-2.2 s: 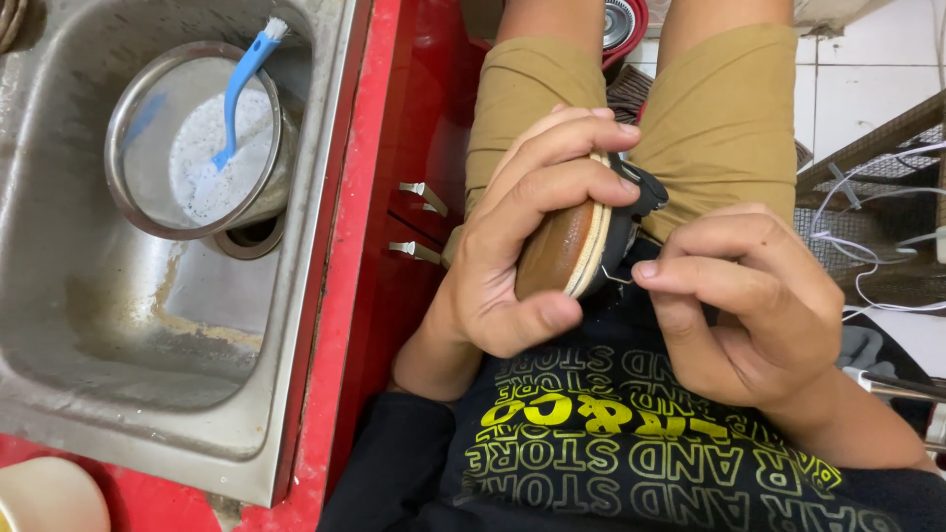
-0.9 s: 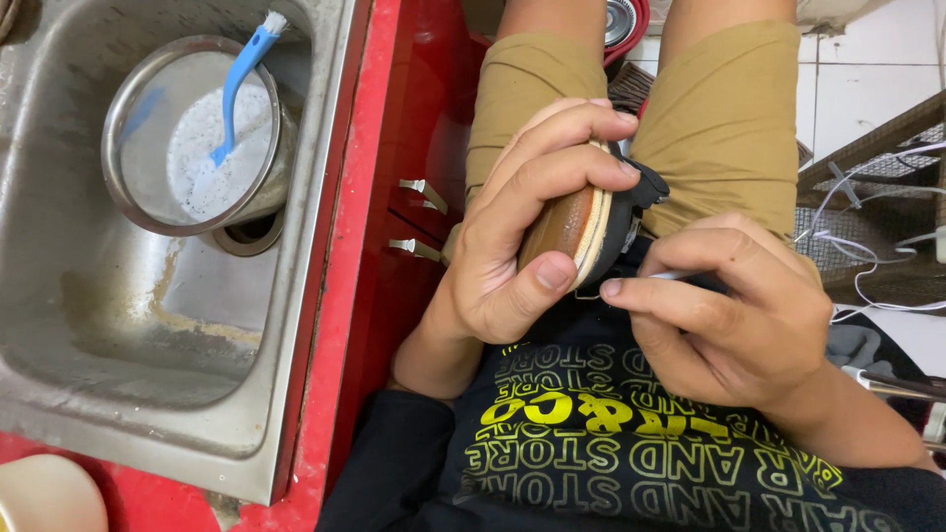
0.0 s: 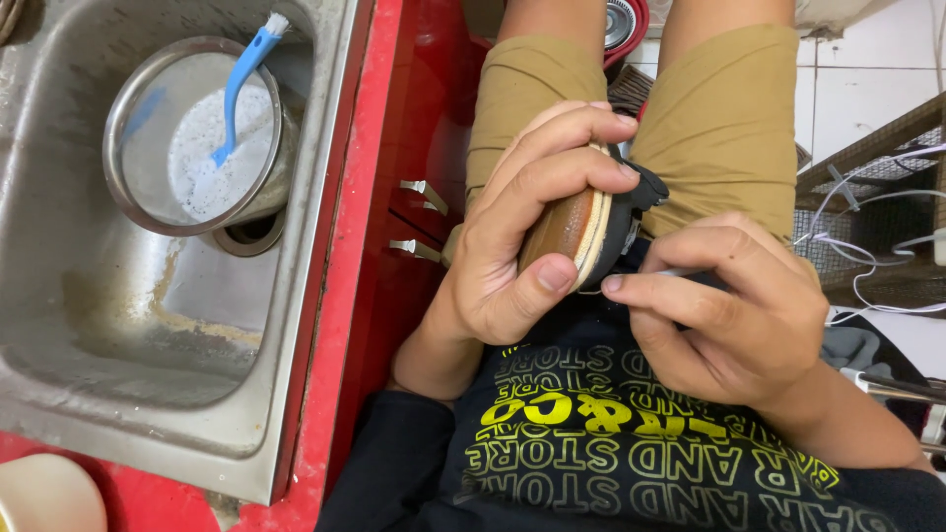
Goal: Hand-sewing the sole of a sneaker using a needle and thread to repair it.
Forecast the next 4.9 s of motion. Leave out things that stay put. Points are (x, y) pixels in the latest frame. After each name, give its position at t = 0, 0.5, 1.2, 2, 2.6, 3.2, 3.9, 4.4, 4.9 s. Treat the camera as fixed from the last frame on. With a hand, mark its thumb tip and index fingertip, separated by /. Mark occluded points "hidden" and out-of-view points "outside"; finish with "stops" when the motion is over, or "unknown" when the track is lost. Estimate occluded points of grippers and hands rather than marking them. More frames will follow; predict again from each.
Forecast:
black sneaker with brown sole: (596, 229) (595, 227) (596, 221) (548, 182) (561, 215) (566, 232) stops
thin metal hooked needle tool: (650, 278) (647, 275) (648, 273) (708, 250) (691, 215) (636, 190) (641, 183) (646, 187) (636, 192)
left hand: (564, 265)/(620, 178) (557, 257)/(617, 174) (555, 236)/(619, 160) (532, 231)/(511, 54) (587, 74)/(652, 55) (610, 104)/(664, 70) (611, 103)/(663, 65) (614, 108)/(667, 71) (614, 110)/(668, 75)
right hand: (636, 276)/(611, 287) (638, 278)/(609, 284) (637, 283)/(613, 268) (726, 245)/(726, 238) (719, 203)/(706, 204) (669, 193)/(651, 184) (678, 178)/(652, 175) (682, 179)/(659, 179) (669, 186)/(648, 184)

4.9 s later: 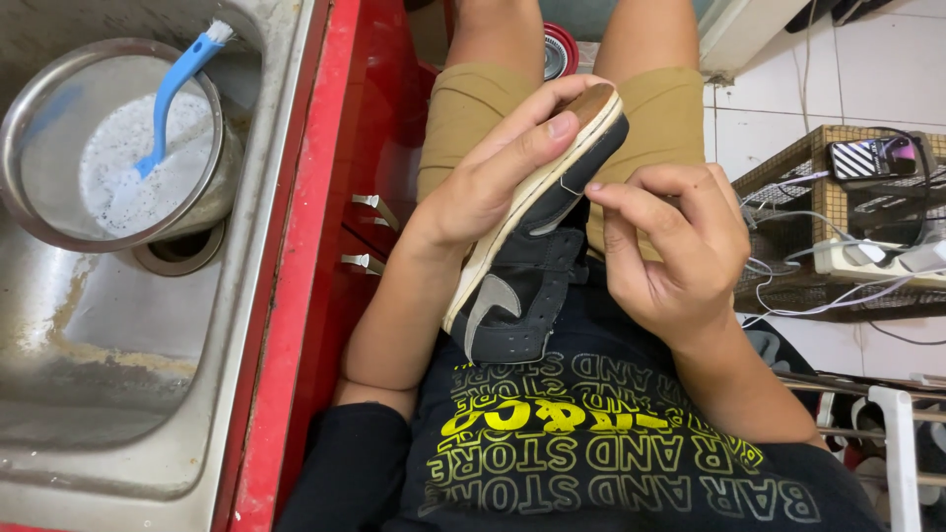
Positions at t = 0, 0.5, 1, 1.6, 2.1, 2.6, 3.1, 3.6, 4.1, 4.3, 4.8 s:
black sneaker with brown sole: (528, 236) (527, 237) (530, 238) (531, 239) (532, 240) (532, 240) (533, 240) (533, 240) (537, 244) (531, 224) (529, 189)
thin metal hooked needle tool: (588, 195) (610, 182) (616, 177) (626, 171) (630, 166) (633, 172) (634, 166) (648, 166) (630, 211) (687, 200) (650, 207)
left hand: (570, 119)/(611, 93) (569, 120)/(609, 91) (572, 123)/(608, 91) (575, 128)/(614, 96) (576, 132)/(618, 98) (576, 132)/(613, 96) (578, 134)/(618, 96) (574, 131)/(616, 93) (572, 204)/(624, 99) (552, 235)/(608, 92) (475, 54)/(507, 5)
right hand: (616, 190)/(599, 188) (639, 176)/(620, 174) (637, 173)/(630, 170) (643, 169)/(638, 164) (650, 165)/(642, 159) (652, 170)/(646, 166) (655, 163)/(644, 159) (667, 166)/(658, 160) (622, 224)/(629, 196) (662, 222)/(671, 184) (669, 194)/(660, 193)

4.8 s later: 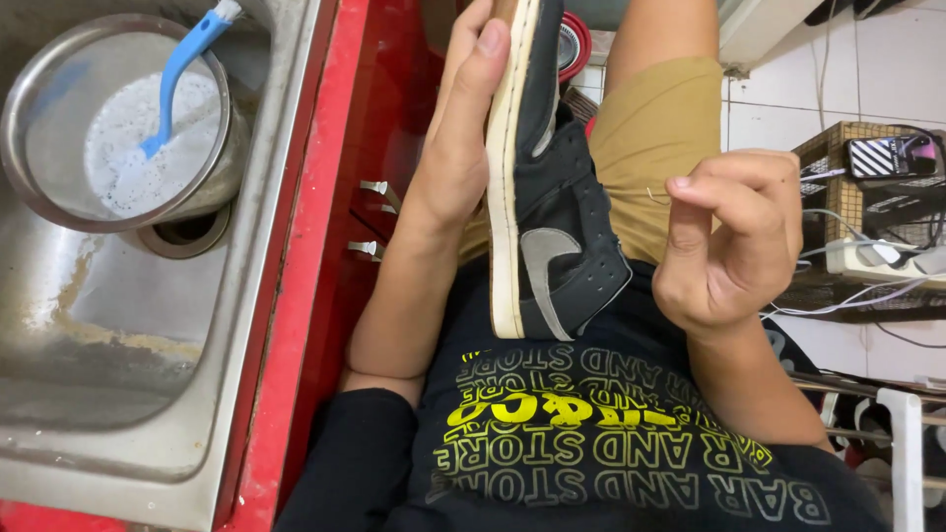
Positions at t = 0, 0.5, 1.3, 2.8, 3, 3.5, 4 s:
black sneaker with brown sole: (544, 177) (548, 180) (583, 226) (592, 229) stops
thin metal hooked needle tool: (670, 199) (596, 191) (652, 279) (645, 238) (652, 247) stops
left hand: (494, 34)/outside (525, 65)/outside (586, 169)/(563, 70) (600, 166)/(577, 77) stops
right hand: (691, 186)/(681, 184) (618, 189)/(613, 185) (668, 255)/(667, 264) (688, 216)/(653, 230) (677, 226)/(637, 239) (681, 221)/(643, 236) (679, 223)/(647, 233)

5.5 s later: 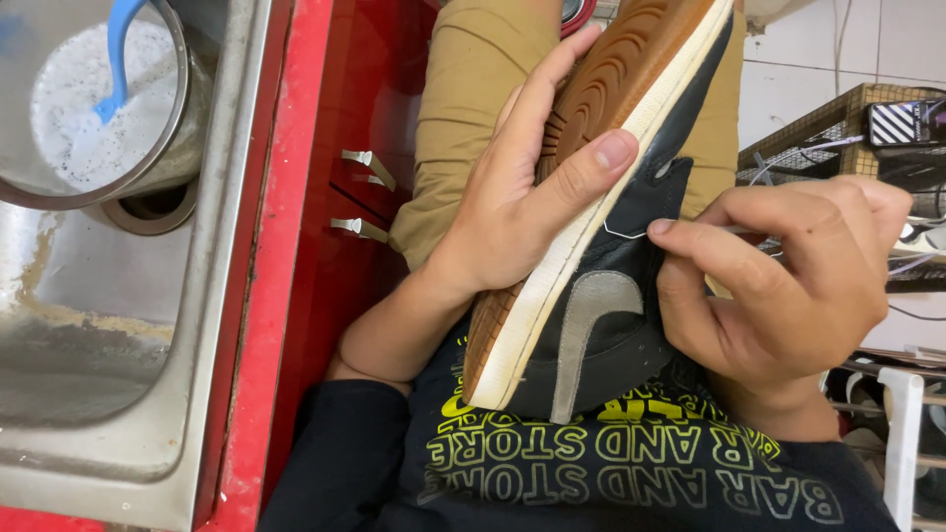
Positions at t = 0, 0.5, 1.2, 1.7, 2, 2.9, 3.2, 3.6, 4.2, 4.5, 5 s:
thin metal hooked needle tool: (676, 232) (677, 231) (682, 231) (671, 230) (666, 237) (665, 221) (653, 215) (651, 216) (627, 240) (648, 219) (645, 216)
right hand: (709, 213)/(660, 222) (701, 213)/(660, 221) (711, 218)/(662, 225) (695, 213)/(656, 220) (680, 217)/(653, 225) (705, 217)/(670, 216) (702, 212)/(659, 216) (704, 215)/(656, 216) (673, 240)/(631, 239) (704, 219)/(654, 218) (697, 216)/(651, 217)

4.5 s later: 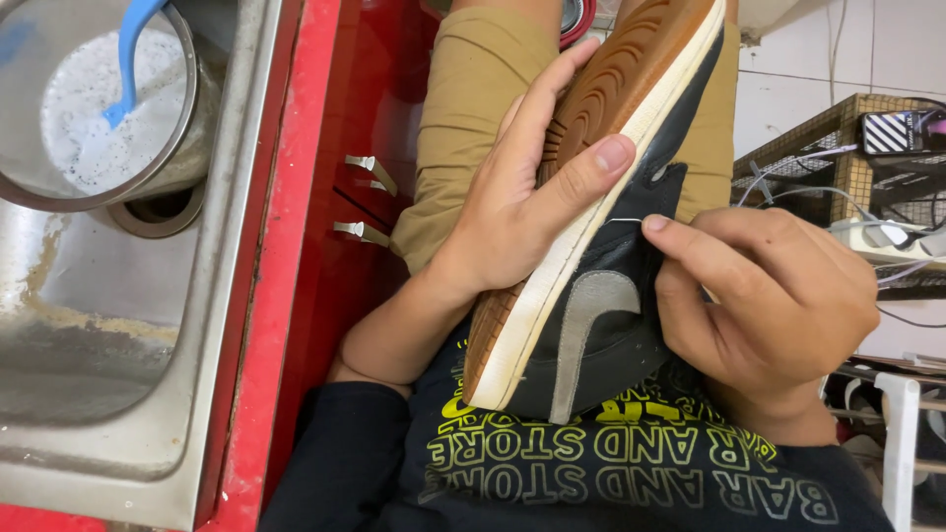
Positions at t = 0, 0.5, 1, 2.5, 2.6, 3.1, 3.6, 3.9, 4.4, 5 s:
thin metal hooked needle tool: (645, 222) (642, 219) (640, 220) (634, 245) (634, 245) (648, 250) (633, 248) (626, 252) (611, 271) (640, 268)
left hand: (615, 147)/(589, 42) (612, 146)/(590, 44) (611, 148)/(590, 46) (614, 143)/(589, 40) (613, 142)/(588, 40) (619, 146)/(593, 46) (620, 148)/(591, 46) (619, 146)/(591, 49) (620, 135)/(592, 46) (638, 175)/(605, 52)
right hand: (699, 222)/(651, 221) (692, 219)/(647, 220) (691, 222)/(646, 220) (667, 236)/(630, 240) (659, 241)/(628, 242) (662, 241)/(630, 244) (663, 242)/(632, 248) (663, 246)/(631, 254) (584, 297)/(603, 246) (608, 283)/(622, 248)

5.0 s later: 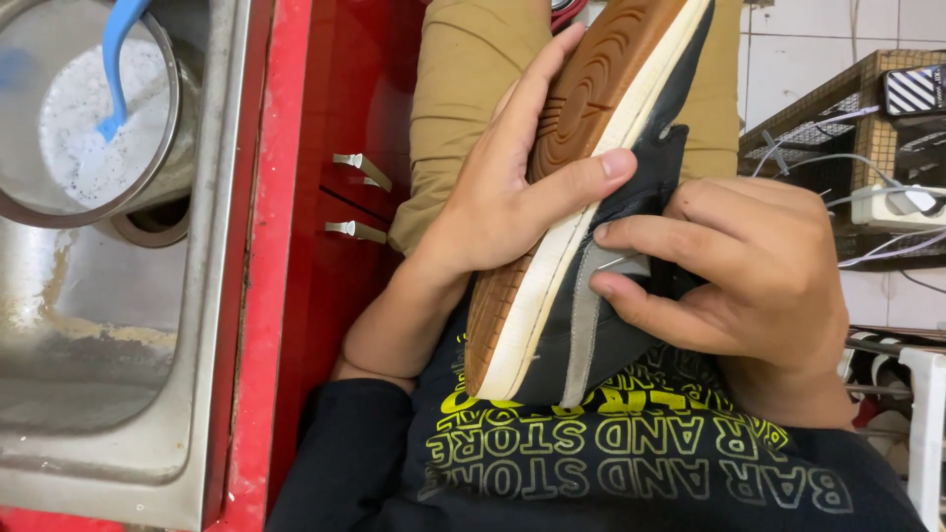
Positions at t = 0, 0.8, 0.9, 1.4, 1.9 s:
thin metal hooked needle tool: (627, 257) (629, 250) (631, 250) (634, 243) (636, 235)
right hand: (594, 274)/(607, 237) (644, 230)/(648, 232) (644, 232)/(652, 231) (645, 226)/(656, 222) (651, 220)/(659, 218)

